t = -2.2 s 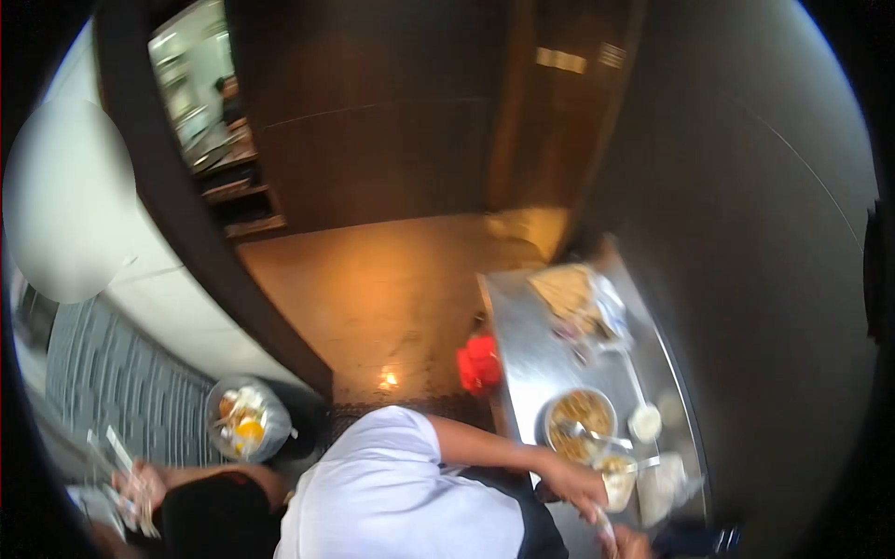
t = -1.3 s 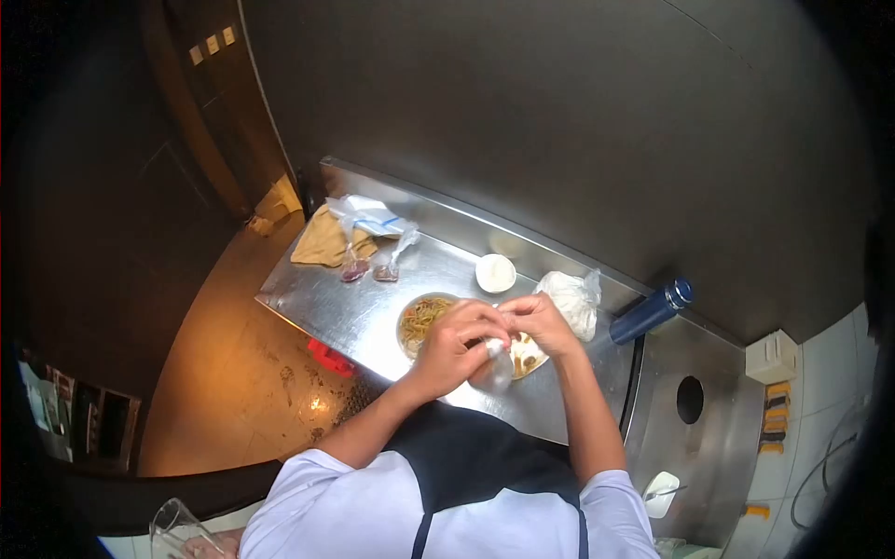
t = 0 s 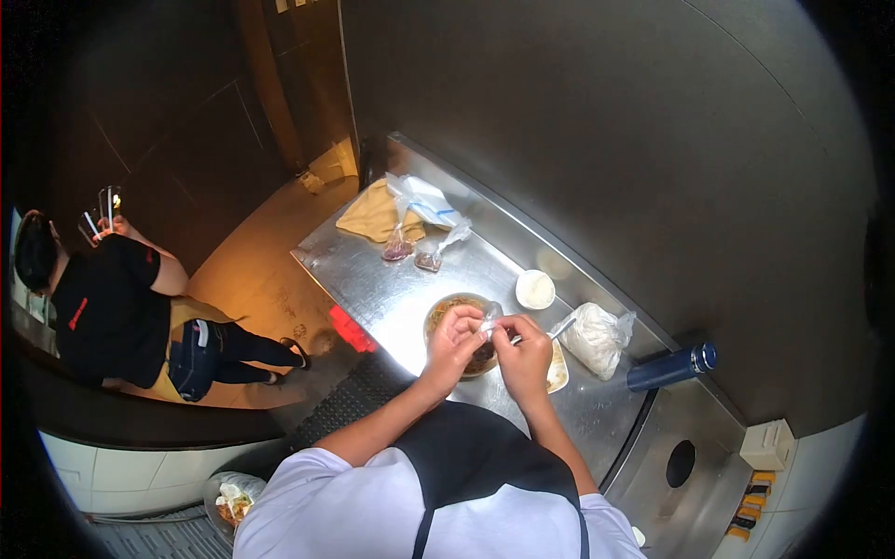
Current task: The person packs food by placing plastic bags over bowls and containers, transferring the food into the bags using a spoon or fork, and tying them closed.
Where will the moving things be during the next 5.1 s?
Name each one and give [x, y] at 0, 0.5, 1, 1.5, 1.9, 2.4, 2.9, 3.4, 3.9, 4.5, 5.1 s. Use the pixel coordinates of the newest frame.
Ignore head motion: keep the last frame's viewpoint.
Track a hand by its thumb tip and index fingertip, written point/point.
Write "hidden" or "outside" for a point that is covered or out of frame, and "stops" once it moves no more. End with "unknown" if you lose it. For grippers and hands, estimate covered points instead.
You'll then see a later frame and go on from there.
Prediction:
small knotted bag of brown sauce: [485, 340] [470, 345] [440, 341] [404, 260] [421, 264] stops
sauce-stained square white bowl: [555, 368] [555, 368] [555, 368] [555, 368] [555, 368] [548, 382] [597, 503] outside outside [628, 546] [628, 546]
metal serving spoon: [562, 328] [562, 328] [562, 328] [562, 328] [562, 328] [562, 328] [618, 493] outside outside outside outside
small metal spoon: [627, 546] [627, 546] [627, 546] [627, 546] [627, 546] [627, 546] [627, 546] [627, 546] [669, 542] [619, 550] [619, 544]
left hand: [484, 332]/[480, 312] [468, 333]/[472, 321] [431, 316]/[443, 308] [407, 276]/[409, 274] [400, 253]/[399, 233] [420, 286]/[425, 275] [581, 402]/[589, 401] [653, 546]/[655, 538] [684, 541]/[681, 534] [639, 535]/[637, 531] [534, 368]/[534, 357]
right hand: [497, 331]/[499, 327] [484, 331]/[484, 326] [444, 330]/[439, 317] [418, 279]/[415, 278] [568, 378]/[570, 377] [569, 407]/[568, 409] [595, 531]/[592, 534] outside outside outside [565, 504]/[557, 507]

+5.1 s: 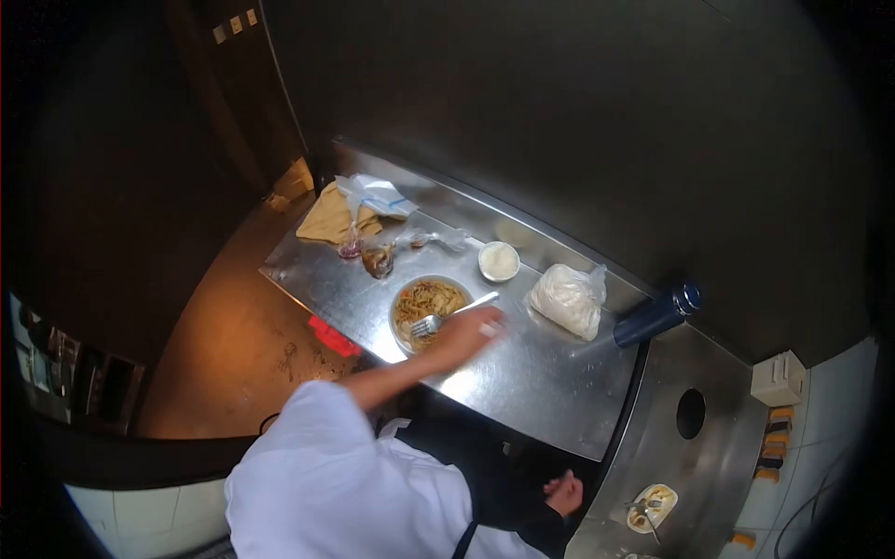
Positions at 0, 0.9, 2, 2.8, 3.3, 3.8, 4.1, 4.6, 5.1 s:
clear plastic bag with blue stripe: [378, 197] [358, 190] [368, 196] [284, 257] [307, 234] [390, 265] [437, 291] [464, 316] [484, 338]
spare clear plastic bag with blue stripe: hidden hidden [367, 194] [281, 258] [306, 234] [390, 265] [437, 288] [454, 308] [459, 327]
left hand: [502, 336]/[501, 325] [397, 199]/[393, 202] [377, 212]/[378, 212] [262, 212]/[268, 203] [307, 193]/[313, 178] [357, 190]/[360, 180] [442, 235]/[443, 230] [439, 278]/[432, 259] [447, 270]/[449, 271]
right hand: [570, 474]/[564, 479] [494, 407]/[498, 410] [391, 207]/[393, 210] [522, 292]/[521, 291] [589, 495]/[608, 507] [625, 463]/[648, 464] [510, 323]/[523, 297] [469, 314]/[478, 321] [516, 350]/[510, 353]

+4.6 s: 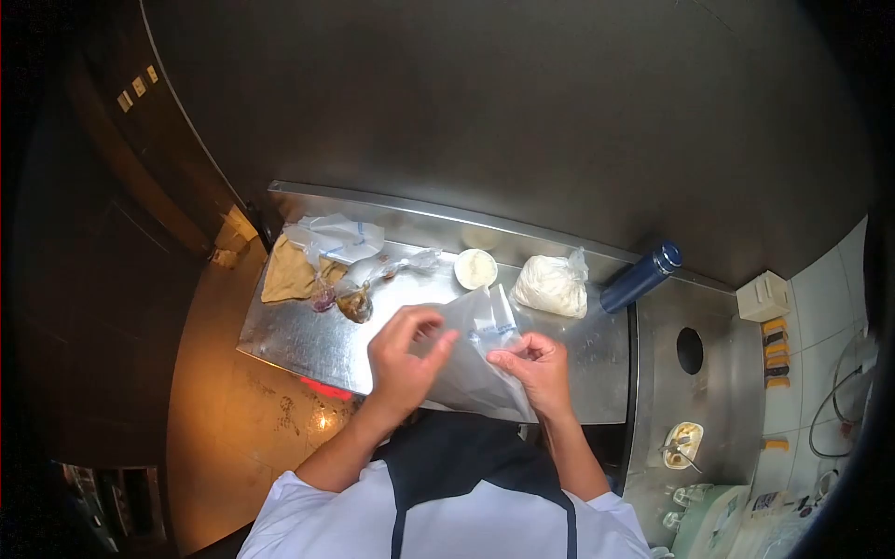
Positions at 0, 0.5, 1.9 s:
clear plastic bag with blue stripe: [482, 356] [505, 368] [513, 383]
spare clear plastic bag with blue stripe: [475, 356] [483, 370] [340, 295]
left hand: [453, 334]/[441, 317] [452, 317]/[452, 316] [516, 391]/[516, 389]
right hand: [491, 357]/[501, 360] [541, 371]/[536, 376] [510, 404]/[526, 412]

